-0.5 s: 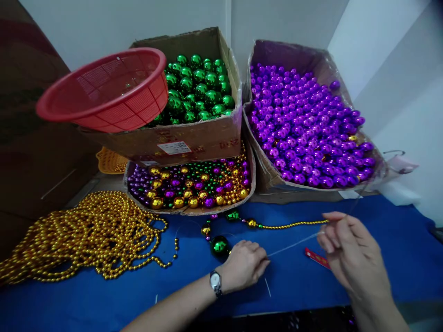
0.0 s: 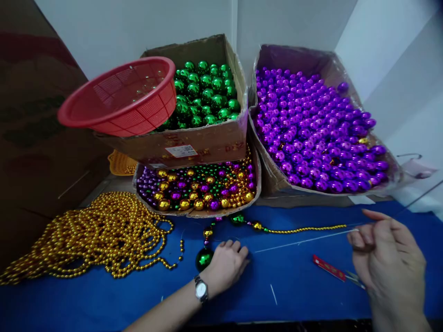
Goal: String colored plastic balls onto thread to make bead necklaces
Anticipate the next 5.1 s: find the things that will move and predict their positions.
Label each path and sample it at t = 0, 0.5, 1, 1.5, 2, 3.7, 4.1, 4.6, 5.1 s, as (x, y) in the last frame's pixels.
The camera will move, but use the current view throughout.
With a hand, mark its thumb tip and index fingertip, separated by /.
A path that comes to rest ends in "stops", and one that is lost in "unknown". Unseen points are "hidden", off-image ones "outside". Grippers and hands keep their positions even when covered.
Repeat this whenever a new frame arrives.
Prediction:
long threading needle: (408, 206) (353, 218) (277, 213) (266, 218) (256, 218) (260, 215) (250, 225) (246, 232) (241, 240)
large green ball: hidden hidden hidden hidden hidden (218, 141) (220, 205) stops
left hand: (246, 261)/(244, 256) (234, 209)/(237, 206) (230, 194)/(230, 188) (231, 195)/(231, 188) (234, 190)/(234, 183) (212, 127)/(222, 122) (214, 199)/(220, 191) (217, 200)/(217, 195) (215, 199)/(217, 194)
right hand: (375, 218)/(368, 215) (342, 227)/(330, 222) (283, 241)/(274, 234) (277, 241)/(267, 236) (271, 244)/(262, 237) (274, 240)/(263, 234) (269, 250)/(259, 244) (267, 256)/(257, 250) (262, 262)/(253, 259)

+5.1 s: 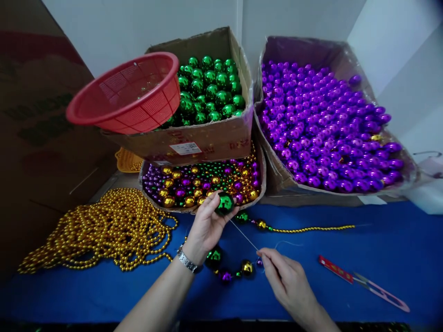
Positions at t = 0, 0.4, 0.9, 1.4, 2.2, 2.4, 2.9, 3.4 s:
long threading needle: (245, 237) (243, 236) (255, 237) (247, 223) (252, 214) (250, 213) (254, 212) (246, 213)
large green ball: (223, 204) (223, 205) (239, 217) (256, 232) (263, 229) (261, 228) (264, 227) (257, 229)
small gold bead: hidden hidden hidden hidden hidden hidden (234, 181) (236, 198)
left hand: (220, 196)/(222, 191) (222, 198)/(222, 195) (245, 221)/(235, 203) (250, 228)/(246, 207) (231, 190)/(230, 184) (233, 189)/(232, 184) (234, 184)/(237, 180) (236, 196)/(235, 194)
right hand: (267, 260)/(257, 257) (264, 262)/(256, 257) (266, 254)/(258, 249) (271, 251)/(263, 249) (278, 247)/(269, 245) (276, 246)/(267, 244) (279, 246)/(270, 243) (273, 246)/(266, 246)

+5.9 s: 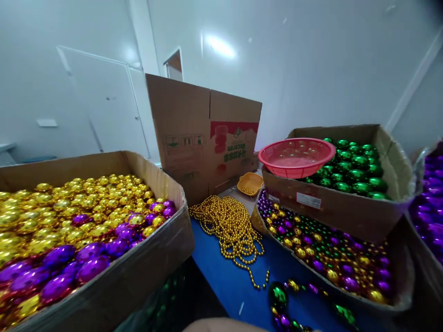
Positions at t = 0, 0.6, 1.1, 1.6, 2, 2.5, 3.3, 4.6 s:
multicolored bead necklace strand: hidden hidden (304, 283) (319, 277) (326, 283) (315, 281) (327, 264) (322, 269)
long threading needle: hidden hidden outside outside hidden hidden outside (393, 314)
large green ball: hidden hidden outside outside outside outside (355, 323) (355, 323)

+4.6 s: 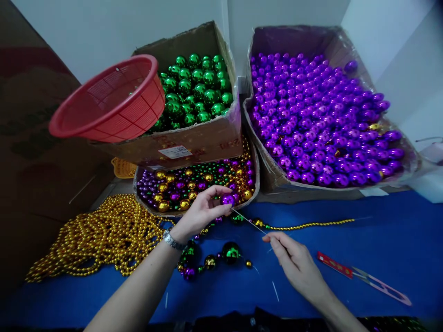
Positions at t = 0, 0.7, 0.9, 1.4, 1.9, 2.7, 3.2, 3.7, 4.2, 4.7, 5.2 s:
long threading needle: (249, 221) (253, 223) (255, 224) (253, 227) (245, 211) (248, 210) (249, 212) (248, 215) (249, 215) (251, 220) (251, 210)
medium purple ball: (228, 200) (232, 206) (237, 208) (234, 211) (257, 222) (265, 225) (265, 227) (264, 229) (265, 228) (263, 230) (269, 230)
small green bead: hidden hidden hidden hidden hidden (233, 191) (232, 198) (232, 199) (233, 200) (244, 213) (259, 221)
left hand: (231, 205)/(231, 192) (233, 213)/(238, 199) (241, 218)/(244, 203) (239, 217)/(231, 197) (224, 188)/(227, 181) (230, 192)/(234, 187) (230, 199)/(234, 193) (230, 198)/(236, 194) (231, 200)/(237, 196) (243, 210)/(245, 206) (230, 187)/(238, 188)
right hand: (273, 241)/(264, 238) (275, 245)/(265, 237) (273, 243)/(262, 238) (270, 243)/(261, 238) (273, 241)/(265, 237) (277, 239)/(271, 242) (277, 240)/(270, 243) (276, 241)/(269, 243) (277, 242)/(268, 241) (274, 242)/(266, 240) (278, 242)/(273, 250)

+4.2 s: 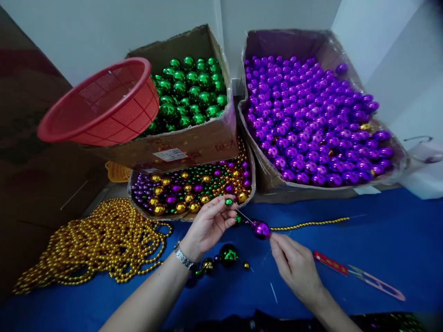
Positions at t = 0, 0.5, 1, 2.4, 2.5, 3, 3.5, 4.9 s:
long threading needle: (246, 217) (248, 222) (247, 211) (241, 215) (241, 215) (250, 221) (264, 236) (241, 206)
small green bead: (229, 202) (240, 214) (256, 222) (248, 222) (248, 221) (248, 217) (247, 219) (255, 221)
medium gold ball: hidden hidden hidden (231, 195) (231, 196) (236, 203) (238, 209) (247, 213)
left hand: (227, 202)/(233, 198) (239, 212)/(241, 207) (225, 189)/(234, 190) (226, 186)/(231, 189) (226, 186)/(231, 188) (238, 201)/(231, 194) (242, 210)/(230, 198) (165, 187)/(162, 178)
right hand: (274, 243)/(265, 242) (271, 243)/(263, 241) (275, 242)/(270, 251) (268, 248)/(266, 260) (269, 247)/(266, 258) (269, 245)/(261, 244) (268, 244)/(261, 239) (271, 236)/(264, 222)

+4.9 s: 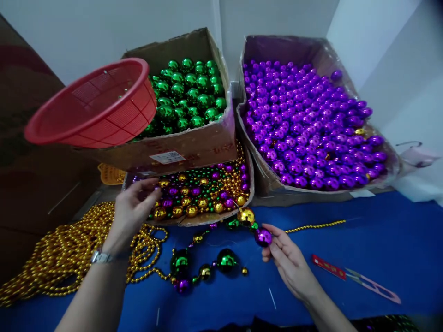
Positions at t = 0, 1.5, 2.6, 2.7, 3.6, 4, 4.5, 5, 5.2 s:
multicolored bead necklace strand: (181, 264) (181, 264) (181, 263) (181, 263) (165, 258) stops
long threading needle: (241, 210) (251, 243) (372, 201) (385, 196) (297, 203) (270, 207) (259, 217) (249, 228) (249, 227)
medium purple ball: (263, 237) (265, 261) hidden hidden (228, 262) stops
small green bead: (255, 226) hidden (259, 269) (255, 266) (239, 263) stops
medium gold ball: (246, 218) (258, 252) (269, 267) (266, 262) (250, 260) stops
small purple bead: hidden (252, 248) (282, 265) (280, 259) (260, 253) stops
large green ball: hidden hidden hidden hidden hidden hidden (218, 173) (219, 201) (218, 201)
left hand: (162, 191)/(159, 182) (249, 241)/(251, 243) (260, 278)/(257, 268) (253, 273)/(250, 268) (202, 130)/(201, 118) (200, 129)/(200, 118) (211, 164)/(219, 160) (210, 189)/(227, 195) (208, 190)/(227, 196)
right hand: (271, 241)/(264, 227) (280, 262)/(262, 244) (360, 217)/(352, 216) (371, 217)/(364, 215) (301, 228)/(292, 222) (279, 235)/(268, 232) (274, 246)/(263, 239) (272, 257)/(260, 247) (272, 257)/(261, 247)

